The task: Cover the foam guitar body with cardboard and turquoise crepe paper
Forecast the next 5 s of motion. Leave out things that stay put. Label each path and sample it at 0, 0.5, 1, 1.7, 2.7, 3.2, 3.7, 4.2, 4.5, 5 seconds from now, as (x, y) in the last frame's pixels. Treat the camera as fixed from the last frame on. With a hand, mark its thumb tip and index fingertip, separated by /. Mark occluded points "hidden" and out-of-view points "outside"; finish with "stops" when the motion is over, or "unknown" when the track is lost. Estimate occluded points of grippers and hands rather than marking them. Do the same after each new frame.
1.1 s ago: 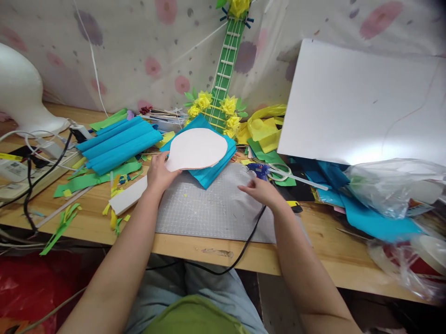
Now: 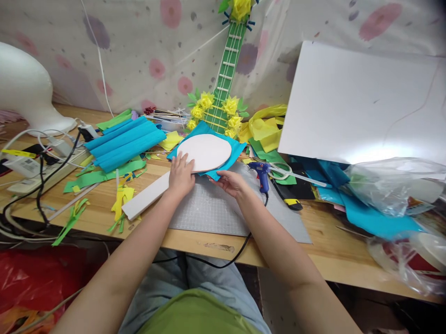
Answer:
white foam guitar cutout: (194, 157) (194, 159) (194, 158) (194, 157) (183, 159) stops
turquoise crepe paper sheet: (214, 162) (213, 163) (213, 161) (212, 159) (206, 163) stops
left hand: (192, 174)/(196, 162) (202, 176)/(204, 163) (203, 176)/(204, 163) (206, 176)/(204, 165) (190, 179)/(191, 170) (202, 183)/(207, 174) (198, 182)/(207, 177) (201, 180)/(206, 173) (200, 179)/(205, 173) (206, 183)/(203, 167)
right hand: (216, 173)/(216, 168) (220, 175)/(221, 170) (218, 168)/(220, 163) (216, 166)/(217, 161) (219, 180)/(216, 181) (223, 178)/(218, 175) (225, 176)/(218, 174) (212, 179)/(212, 177) (211, 174)/(211, 173) (211, 172)/(211, 171)

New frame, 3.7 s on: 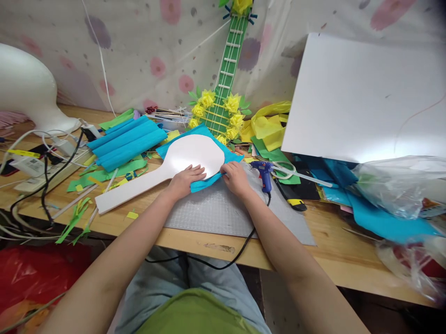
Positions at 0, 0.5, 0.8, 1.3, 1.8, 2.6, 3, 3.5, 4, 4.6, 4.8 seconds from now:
left hand: (199, 181)/(207, 177) (201, 179)/(206, 172) (200, 179)/(205, 172) (207, 183)/(204, 166) (204, 177)/(200, 170) (202, 174)/(198, 169) (192, 182)/(197, 170) (192, 181)/(196, 171) (200, 182)/(200, 169) stops
right hand: (226, 175)/(219, 174) (213, 179)/(213, 176) (212, 173)/(211, 172) (212, 172)/(212, 171) (212, 171)/(212, 171) (205, 177)/(208, 173) stops

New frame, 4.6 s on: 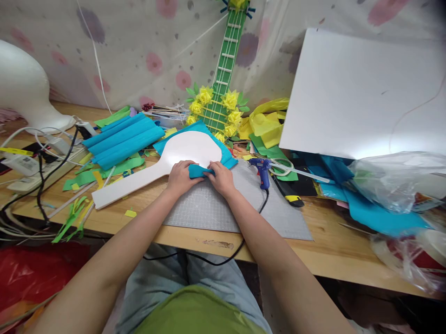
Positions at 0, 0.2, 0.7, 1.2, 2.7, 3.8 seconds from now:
left hand: (203, 178)/(198, 166) (203, 175)/(199, 166) (198, 176)/(196, 165) (191, 180)/(194, 163) (186, 178)/(188, 165) (187, 165)/(187, 162)

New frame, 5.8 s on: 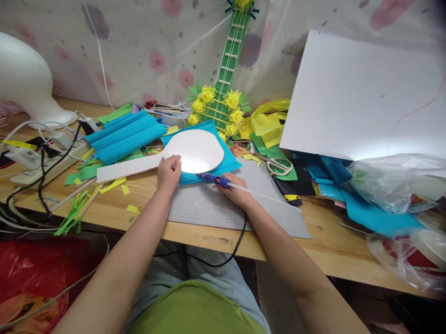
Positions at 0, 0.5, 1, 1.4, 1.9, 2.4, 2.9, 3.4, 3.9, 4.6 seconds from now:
blue hot glue gun: (217, 180) (218, 179) (222, 179) (225, 178) (232, 176) (238, 172) (240, 165) (239, 168) (235, 171) (235, 173)
right hand: (214, 185)/(218, 183) (215, 185)/(219, 183) (218, 184)/(222, 183) (222, 184)/(225, 181) (229, 182)/(231, 179) (234, 177)/(237, 174) (234, 171)/(238, 175) (234, 174)/(237, 171) (232, 177)/(234, 173) (231, 179)/(234, 174)

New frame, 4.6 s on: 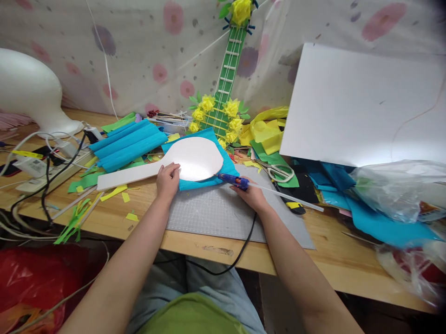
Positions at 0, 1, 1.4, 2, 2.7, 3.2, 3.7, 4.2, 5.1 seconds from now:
blue hot glue gun: (235, 181) (257, 172) stops
left hand: (176, 170)/(182, 167) (169, 176)/(180, 167) (177, 181)/(190, 174) (194, 188)/(201, 181) (189, 181)/(197, 179) (191, 181)/(196, 178) (192, 180)/(194, 174) (193, 179)/(195, 178) (202, 185)/(199, 171)
right hand: (231, 186)/(234, 182) (255, 177)/(265, 177) (220, 189)/(221, 181) (217, 182)/(212, 181) (212, 176)/(212, 176) (204, 179)/(204, 178) stops

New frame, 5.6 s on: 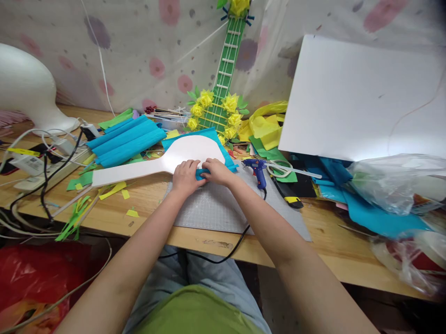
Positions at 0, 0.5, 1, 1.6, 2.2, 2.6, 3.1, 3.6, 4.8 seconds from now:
white foam guitar cutout: (180, 157) (173, 155) (173, 159) stops
left hand: (205, 178)/(201, 163) (195, 181)/(192, 165) (204, 181)/(204, 169) (201, 175)/(201, 168) (201, 175)/(203, 170) (200, 176)/(207, 169) (201, 176)/(204, 172) (204, 182)/(204, 172) (203, 185)/(204, 171)
right hand: (202, 175)/(202, 172) (214, 172)/(213, 171) (212, 169)/(212, 166) (210, 166)/(208, 165) (205, 167)/(205, 165) (207, 166)/(206, 162) (203, 174)/(204, 161) (203, 178)/(207, 159) (211, 175)/(220, 151)

